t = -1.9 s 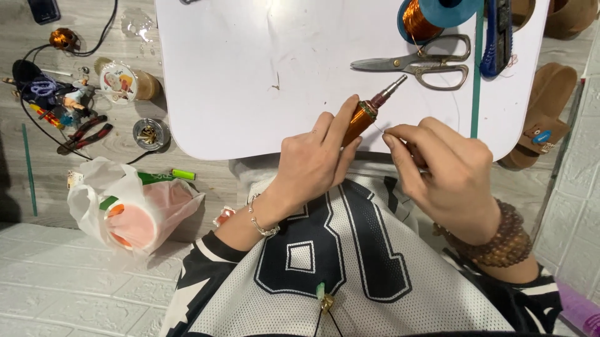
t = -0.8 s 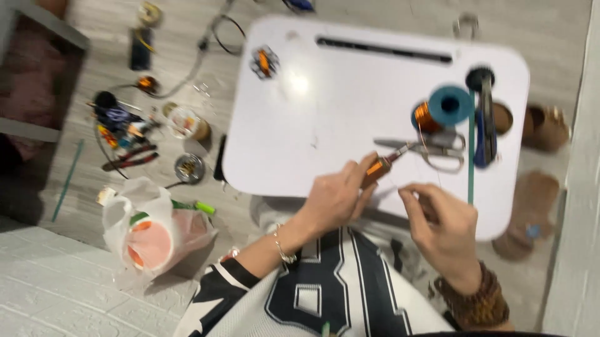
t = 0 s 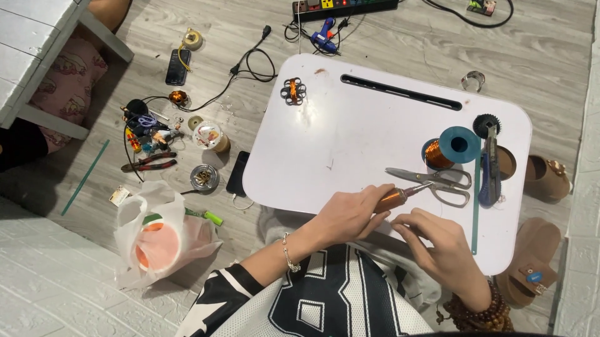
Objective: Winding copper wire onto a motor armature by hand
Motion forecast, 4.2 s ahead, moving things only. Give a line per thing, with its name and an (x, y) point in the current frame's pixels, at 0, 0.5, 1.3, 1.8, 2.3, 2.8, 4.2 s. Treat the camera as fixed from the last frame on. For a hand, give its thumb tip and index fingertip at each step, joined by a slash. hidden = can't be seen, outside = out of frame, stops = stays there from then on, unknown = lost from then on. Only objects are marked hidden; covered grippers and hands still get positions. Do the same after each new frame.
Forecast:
copper-wound motor armature: (392, 199) (385, 195) (390, 192) (394, 193) (404, 202) (402, 207) (388, 194)
thin copper wire strand: (390, 223) (401, 217) (422, 199) (395, 210) hidden hidden hidden
left hand: (387, 213)/(391, 186) (386, 208)/(389, 178) (386, 203)/(389, 187) (385, 202)/(394, 190) (397, 216)/(398, 193) (394, 226)/(399, 196) (381, 205)/(382, 191)
right hand: (396, 231)/(394, 224) (405, 221)/(404, 220) (430, 196)/(428, 192) (398, 209)/(399, 209) (435, 194)/(434, 187) (401, 223)/(397, 211) (389, 229)/(403, 205)

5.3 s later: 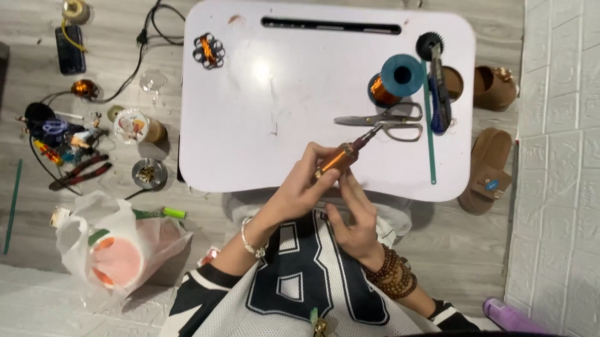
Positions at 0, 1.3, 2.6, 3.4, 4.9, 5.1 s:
copper-wound motor armature: (340, 158) (338, 174) (331, 163) (334, 168) (344, 198) (342, 193)
left hand: (336, 172)/(339, 156) (340, 188)/(335, 170) (332, 180)/(318, 159) (333, 182)/(316, 163) (338, 209)/(334, 187) (341, 206)/(328, 187)
right hand: (328, 204)/(343, 174) (332, 177)/(329, 173) (342, 174)/(337, 174) (347, 175)/(342, 179) (347, 173)/(339, 176) (342, 176)/(341, 176)

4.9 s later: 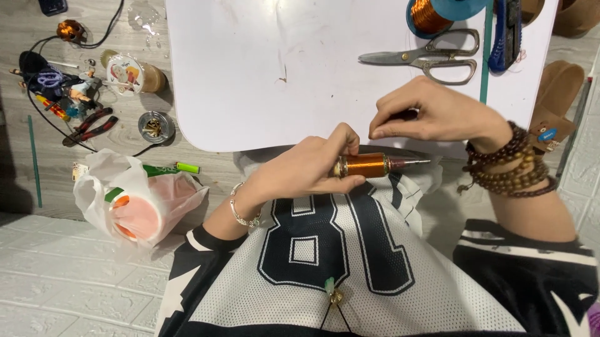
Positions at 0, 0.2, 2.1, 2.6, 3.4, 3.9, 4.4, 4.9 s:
copper-wound motor armature: (367, 166) (364, 158) (335, 105) (350, 113) (352, 125) (352, 128) (351, 149) (343, 111)
thin copper wire strand: (369, 140) (362, 140) hidden hidden hidden (426, 109) hidden hidden
left hand: (359, 179)/(355, 152) (363, 174)/(347, 150) (328, 118)/(315, 104) (347, 134)/(328, 111) (349, 144)/(328, 119) (350, 145)/(335, 112) (349, 168)/(343, 131) (345, 134)/(348, 85)
right hand: (372, 133)/(362, 138) (365, 138)/(365, 137) (569, 255)/(550, 291) unknown

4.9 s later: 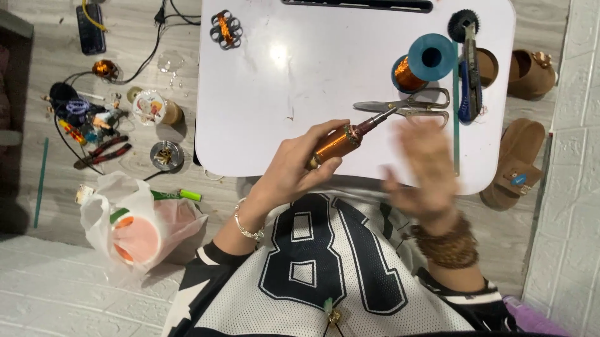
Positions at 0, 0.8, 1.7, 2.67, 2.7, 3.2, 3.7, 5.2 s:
copper-wound motor armature: (339, 142) (333, 140) (343, 149) (346, 155) (347, 155) (345, 155) (348, 153) (345, 142)
thin copper wire strand: hidden (353, 154) (361, 146) (366, 143) (366, 143) (364, 145) (368, 143) (339, 92)
left hand: (340, 160)/(344, 123) (326, 151)/(335, 122) (328, 154)/(357, 140) (337, 178)/(359, 136) (337, 179)/(358, 137) (340, 178)/(362, 137) (354, 176)/(366, 136) (336, 146)/(360, 131)
right hand: (384, 163)/(396, 135) (357, 153)/(356, 155) (361, 144)/(360, 146) (368, 139)/(367, 144) (368, 139)/(367, 144) (367, 141)/(367, 146) (371, 141)/(370, 146) (349, 161)/(365, 135)

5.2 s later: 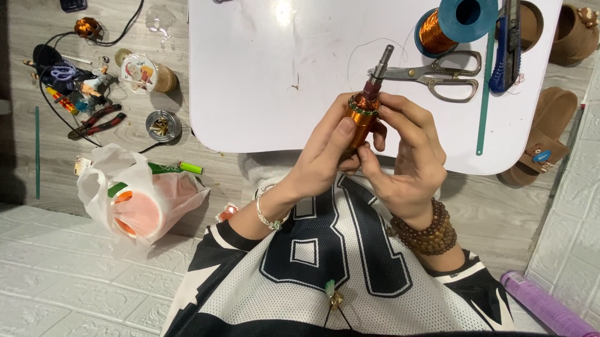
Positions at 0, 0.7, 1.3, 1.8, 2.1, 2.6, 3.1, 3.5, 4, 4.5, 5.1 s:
copper-wound motor armature: (360, 116) (360, 118) (365, 135) (369, 142) (369, 141) (363, 138) (360, 131) stops
thin copper wire strand: (354, 52) (375, 101) (390, 135) (392, 132) (395, 129) (386, 123) (384, 120) (377, 114) (376, 121) stops
left hand: (349, 122)/(377, 102) (351, 124)/(375, 109) (352, 138)/(387, 129) (354, 148)/(379, 132) (356, 139)/(383, 128) (344, 126)/(375, 109) (358, 140)/(367, 114) (340, 123)/(371, 108) (341, 128)/(370, 111) (340, 127)/(374, 114) (338, 125)/(363, 105)
right hand: (364, 139)/(385, 109) (355, 147)/(382, 104) (391, 131)/(394, 132) (386, 128)/(391, 129) (394, 125)/(394, 124) (389, 117)/(392, 118) (389, 117)/(389, 120) (377, 112)/(379, 113) (378, 118)/(379, 119) (380, 122)/(379, 124) (380, 125)/(380, 128)

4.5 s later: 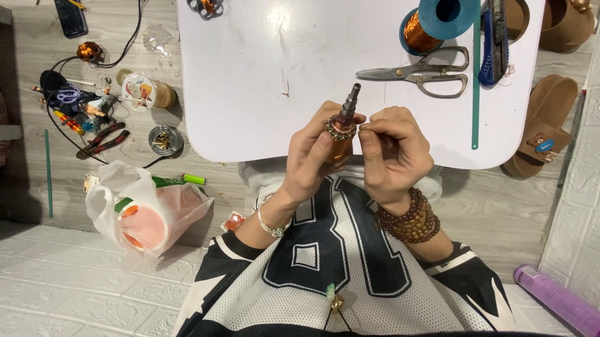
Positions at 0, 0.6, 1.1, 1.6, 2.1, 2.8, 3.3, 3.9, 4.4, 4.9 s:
thin copper wire strand: (359, 127) (363, 127) (354, 134) (357, 131) (354, 130) (354, 133) (357, 138) (358, 141) (355, 145) (356, 149)
left hand: (325, 132)/(358, 116) (324, 129)/(348, 108) (327, 138)/(353, 116) (327, 134)/(348, 104) (331, 131)/(350, 104) (332, 135)/(347, 105) (324, 130)/(342, 104) (326, 133)/(346, 107) (334, 150)/(349, 117) (327, 143)/(351, 111)
right hand: (363, 124)/(364, 126) (364, 127)/(365, 129) (356, 131)/(357, 133) (361, 126)/(361, 130) (352, 127)/(359, 130) (356, 129)/(360, 132) (363, 132)/(363, 136) (365, 133)/(366, 137) (359, 138)/(362, 143) (361, 142)/(363, 146)

